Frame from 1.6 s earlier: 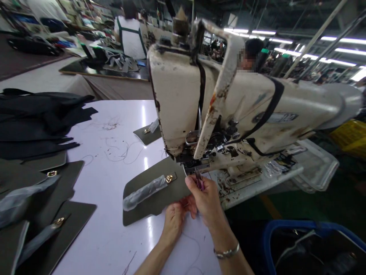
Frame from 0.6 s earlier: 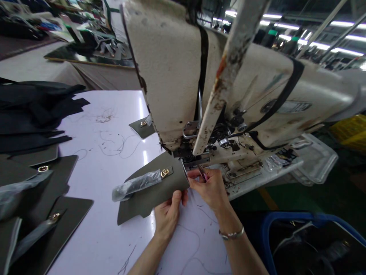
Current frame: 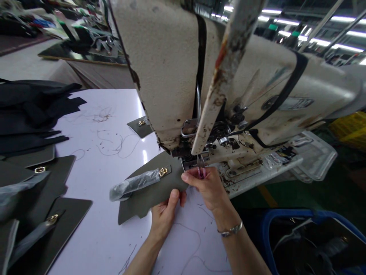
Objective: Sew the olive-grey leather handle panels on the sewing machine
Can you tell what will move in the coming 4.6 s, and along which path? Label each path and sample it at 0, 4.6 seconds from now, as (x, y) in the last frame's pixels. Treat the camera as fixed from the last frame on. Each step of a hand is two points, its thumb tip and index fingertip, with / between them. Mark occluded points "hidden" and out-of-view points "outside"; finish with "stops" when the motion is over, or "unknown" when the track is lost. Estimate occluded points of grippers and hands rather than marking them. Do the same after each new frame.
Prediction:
olive-grey leather panel with wrapped handle: (150, 186) (125, 183)
pink thread snips: (201, 173) (183, 175)
right hand: (181, 176)/(182, 177) (173, 163)/(167, 175)

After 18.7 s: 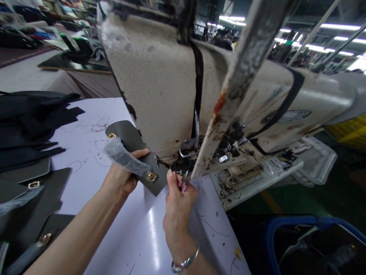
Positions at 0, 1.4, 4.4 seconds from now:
olive-grey leather panel with wrapped handle: (133, 157) (129, 207) (138, 218)
pink thread snips: (184, 183) (197, 182) (185, 187)
left hand: (152, 150)/(149, 145) (157, 214)/(147, 184) unknown
right hand: (172, 173)/(169, 188) (179, 181)/(178, 188) (174, 174)/(168, 184)

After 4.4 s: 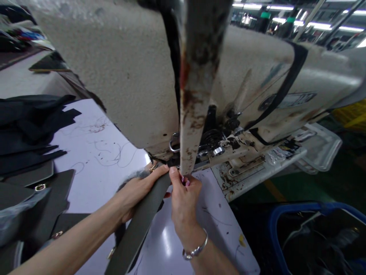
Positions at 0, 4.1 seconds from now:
olive-grey leather panel with wrapped handle: (140, 214) outside
pink thread snips: (186, 181) (190, 203)
right hand: (174, 169)/(168, 180) (163, 204)/(168, 212)

